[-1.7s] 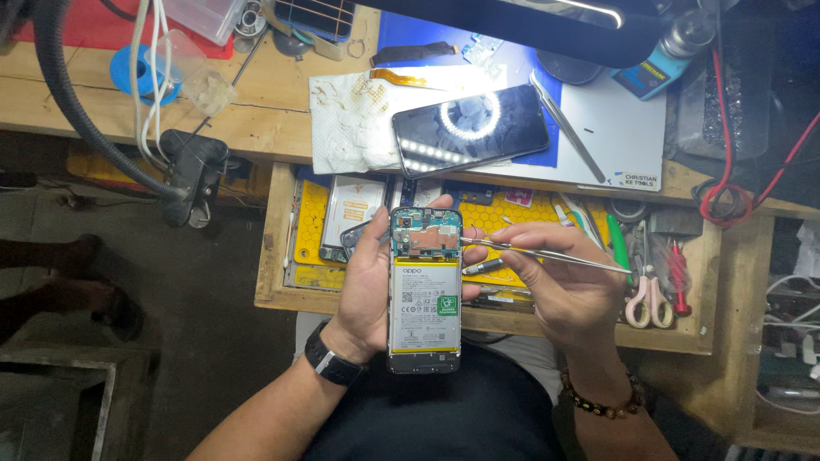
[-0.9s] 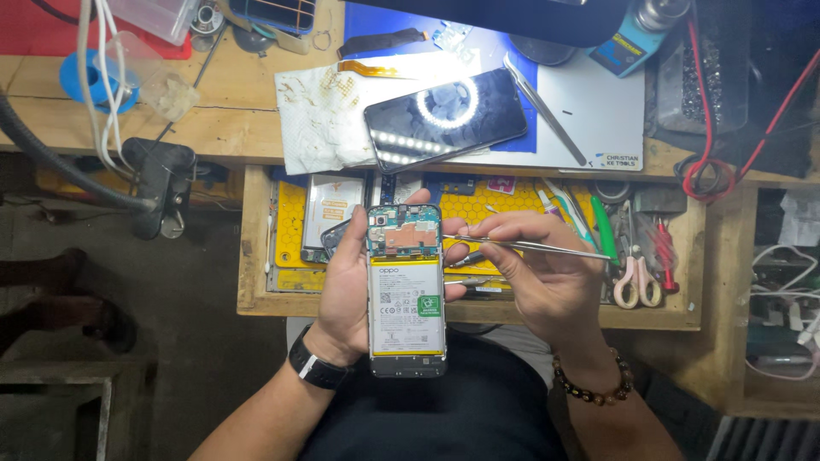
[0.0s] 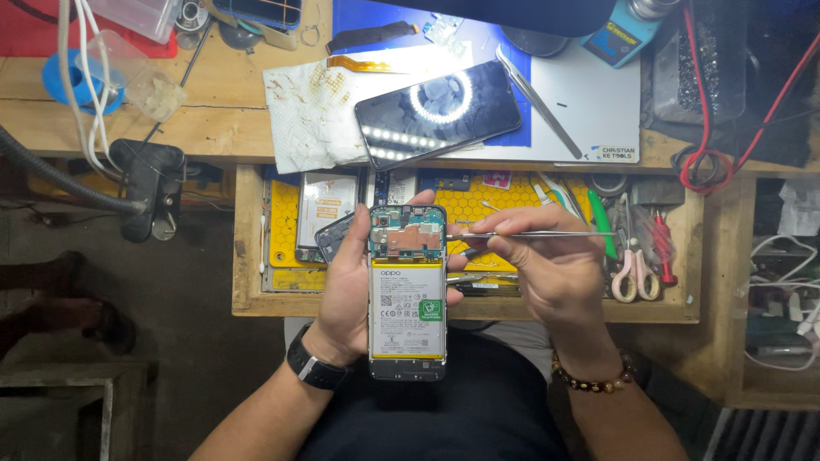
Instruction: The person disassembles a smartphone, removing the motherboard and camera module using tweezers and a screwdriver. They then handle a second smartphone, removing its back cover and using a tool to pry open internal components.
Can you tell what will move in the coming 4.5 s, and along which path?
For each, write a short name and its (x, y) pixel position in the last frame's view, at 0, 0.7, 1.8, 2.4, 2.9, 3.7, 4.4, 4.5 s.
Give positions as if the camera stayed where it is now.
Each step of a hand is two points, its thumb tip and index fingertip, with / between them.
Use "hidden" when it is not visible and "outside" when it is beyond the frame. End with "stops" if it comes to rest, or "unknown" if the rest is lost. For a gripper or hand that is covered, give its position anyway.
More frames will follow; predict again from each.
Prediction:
opened Oppo smartphone with exposed battery: (407, 293) (413, 288) (411, 296) (412, 297) (413, 297) (409, 305) (404, 313) (402, 316)
curved metal tweezers: (532, 234) (523, 232) (465, 265) (456, 262) (458, 262) (413, 226) (448, 246) (449, 257)
green motherboard with copper shield: (409, 234) (414, 236) (412, 239) (413, 237) (413, 238) (410, 254) stops
left hand: (357, 208)/(431, 195) (359, 211)/(435, 196) (370, 219)/(432, 205) (373, 218)/(436, 207) (373, 217)/(436, 207) (373, 220)/(441, 237) (370, 221)/(434, 244) (372, 222)/(437, 251)
right hand: (498, 241)/(502, 230) (506, 241)/(512, 227) (416, 272)/(428, 248) (410, 266)/(419, 249) (413, 264)/(419, 251) (380, 253)/(398, 235) (400, 248)/(413, 247) (397, 255)/(412, 253)

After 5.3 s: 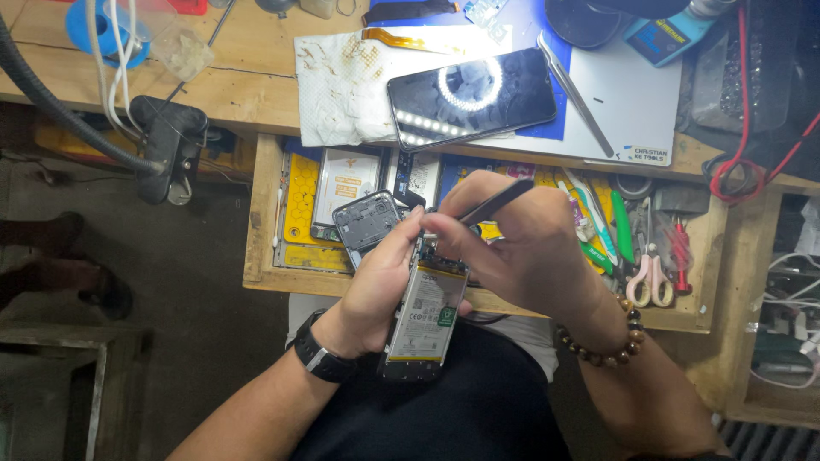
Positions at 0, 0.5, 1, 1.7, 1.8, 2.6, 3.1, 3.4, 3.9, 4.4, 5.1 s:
curved metal tweezers: (479, 213) (511, 225) (505, 235) (509, 226) (505, 217) (549, 217) (557, 261) (554, 292) (543, 295) (550, 293) (541, 316)
green motherboard with copper shield: (441, 248) (449, 258) (449, 258) (455, 257) (455, 257) (456, 265) (437, 245) (432, 241) (430, 250) (425, 255) (426, 257)
left hand: (415, 207)/(476, 234) (415, 221)/(478, 257) (416, 225)/(477, 249) (430, 223)/(485, 253) (431, 225)/(478, 250) (416, 240)/(478, 253) (401, 238)/(457, 245) (416, 255)/(448, 245) (428, 260)/(454, 253) (441, 275)/(454, 256) (445, 286)/(456, 261)
right hand: (434, 227)/(450, 219) (459, 230)/(462, 223) (450, 238)/(461, 233) (454, 228)/(461, 227) (454, 220)/(460, 221) (505, 228)/(502, 212) (510, 267)/(519, 250) (506, 287)/(514, 275) (499, 294)/(505, 283) (519, 309)/(519, 285) (495, 302)/(498, 288)

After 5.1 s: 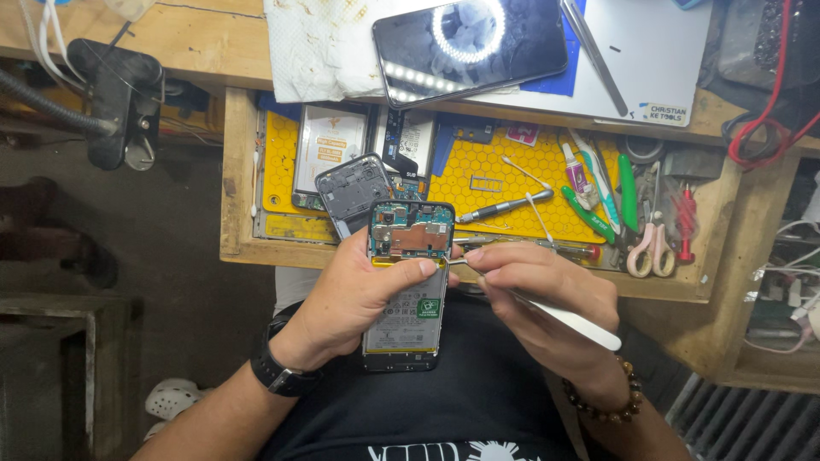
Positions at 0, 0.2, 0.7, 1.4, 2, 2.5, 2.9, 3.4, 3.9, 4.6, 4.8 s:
curved metal tweezers: (538, 301) (538, 301) (536, 282) (530, 292) (488, 289) (485, 272) (463, 301) (471, 303) (479, 295) (458, 324) (454, 331)
left hand: (432, 265)/(445, 236) (430, 263)/(443, 235) (429, 264)/(442, 238) (401, 246)/(434, 226) (408, 261)/(423, 214) (402, 266)/(425, 221) (402, 266)/(424, 220) (405, 269)/(426, 218) stops
right hand: (487, 284)/(491, 271) (488, 286)/(492, 273) (483, 272)/(492, 256) (480, 279)/(487, 265) (448, 279)/(445, 262) (442, 270)/(436, 254) (425, 288)/(424, 269) (433, 284)/(437, 267) (437, 280)/(439, 260) (418, 305)/(427, 277) (419, 303)/(426, 284)

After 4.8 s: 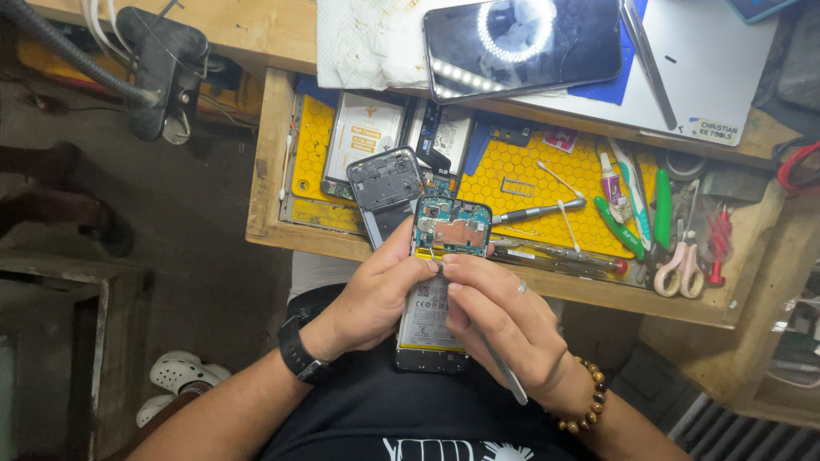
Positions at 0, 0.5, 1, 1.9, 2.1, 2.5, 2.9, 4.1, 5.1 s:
opened Oppo smartphone with exposed battery: (441, 286) (441, 286) (439, 283) (453, 283) (452, 283) (454, 284) (457, 283) stops
curved metal tweezers: (482, 333) (475, 341) (550, 343) (521, 226) (514, 227) (516, 224) (505, 222) (489, 242) (478, 249)
green motherboard with copper shield: (452, 227) (451, 229) (447, 224) (471, 226) (473, 229) (478, 229) (485, 232) (496, 233) (492, 223)
left hand: (431, 265)/(462, 221) (431, 264)/(463, 226) (421, 250)/(460, 211) (449, 265)/(469, 206) (455, 270)/(473, 210) (460, 273)/(475, 204) (458, 280)/(469, 198) (459, 294)/(467, 204) (469, 282)/(466, 195)
right hand: (447, 302)/(458, 283) (445, 307)/(453, 288) (496, 314)/(493, 298) (476, 255)/(490, 200) (479, 256)/(491, 199) (477, 258)/(493, 192) (461, 249)/(479, 193) (479, 256)/(474, 209) (481, 251)/(463, 217)

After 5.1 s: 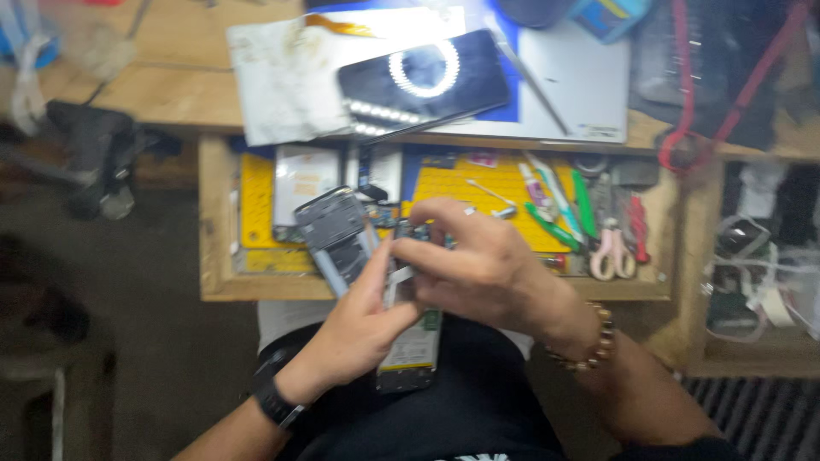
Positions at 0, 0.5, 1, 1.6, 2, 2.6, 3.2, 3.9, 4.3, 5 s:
curved metal tweezers: (416, 270) (431, 251) (460, 285) (477, 298) (483, 286) (445, 224) (454, 221) (471, 269) (478, 277) (475, 284)
green motherboard with copper shield: (424, 245) (420, 248) (415, 249) (420, 248) (417, 252) (421, 253) (423, 254) (416, 254) stops
left hand: (420, 302)/(404, 223) (416, 303)/(414, 222) (410, 307)/(410, 230) (407, 288)/(420, 239) (394, 276)/(406, 221) (395, 278)/(403, 220) (405, 283)/(401, 219) (387, 264)/(397, 217) stops
right hand: (421, 272)/(396, 244) (421, 267)/(401, 233) (432, 274)/(431, 247) (437, 276)/(434, 259) (423, 281)/(426, 269) (413, 251)/(409, 223) (415, 259)/(416, 224) (441, 284)/(446, 243) (428, 285)/(435, 249) (432, 281)/(437, 246)

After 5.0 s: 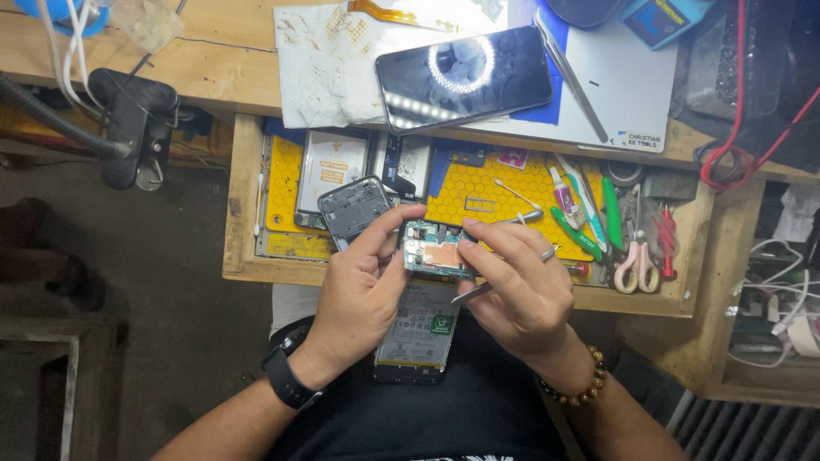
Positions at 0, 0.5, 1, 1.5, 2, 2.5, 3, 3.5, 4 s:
opened Oppo smartphone with exposed battery: (422, 302) (422, 302) (423, 303) (420, 303) (420, 302) (343, 246) (356, 248) (362, 241) (366, 244)
curved metal tweezers: (501, 282) (509, 272) (512, 282) (504, 279) (541, 237) (558, 238) (516, 241) (505, 220) (489, 222)
green motherboard with copper shield: (439, 251) (438, 249) (436, 248) (433, 248) (468, 188) (512, 181) (464, 191) (439, 183) (421, 194)
left hand: (414, 252)/(423, 208) (411, 248)/(425, 207) (414, 244)/(423, 208) (410, 245)/(418, 204) (413, 246)/(407, 205) (339, 233)/(332, 195) (356, 247)/(313, 189) (369, 247)/(307, 193) (357, 229)/(314, 191)
right hand: (456, 275)/(467, 240) (460, 259)/(474, 238) (472, 254)/(484, 235) (466, 264)/(464, 236) (493, 216)/(490, 201) (528, 211)/(529, 203) (479, 223)/(481, 205) (466, 205)/(460, 198) (453, 212)/(441, 206)

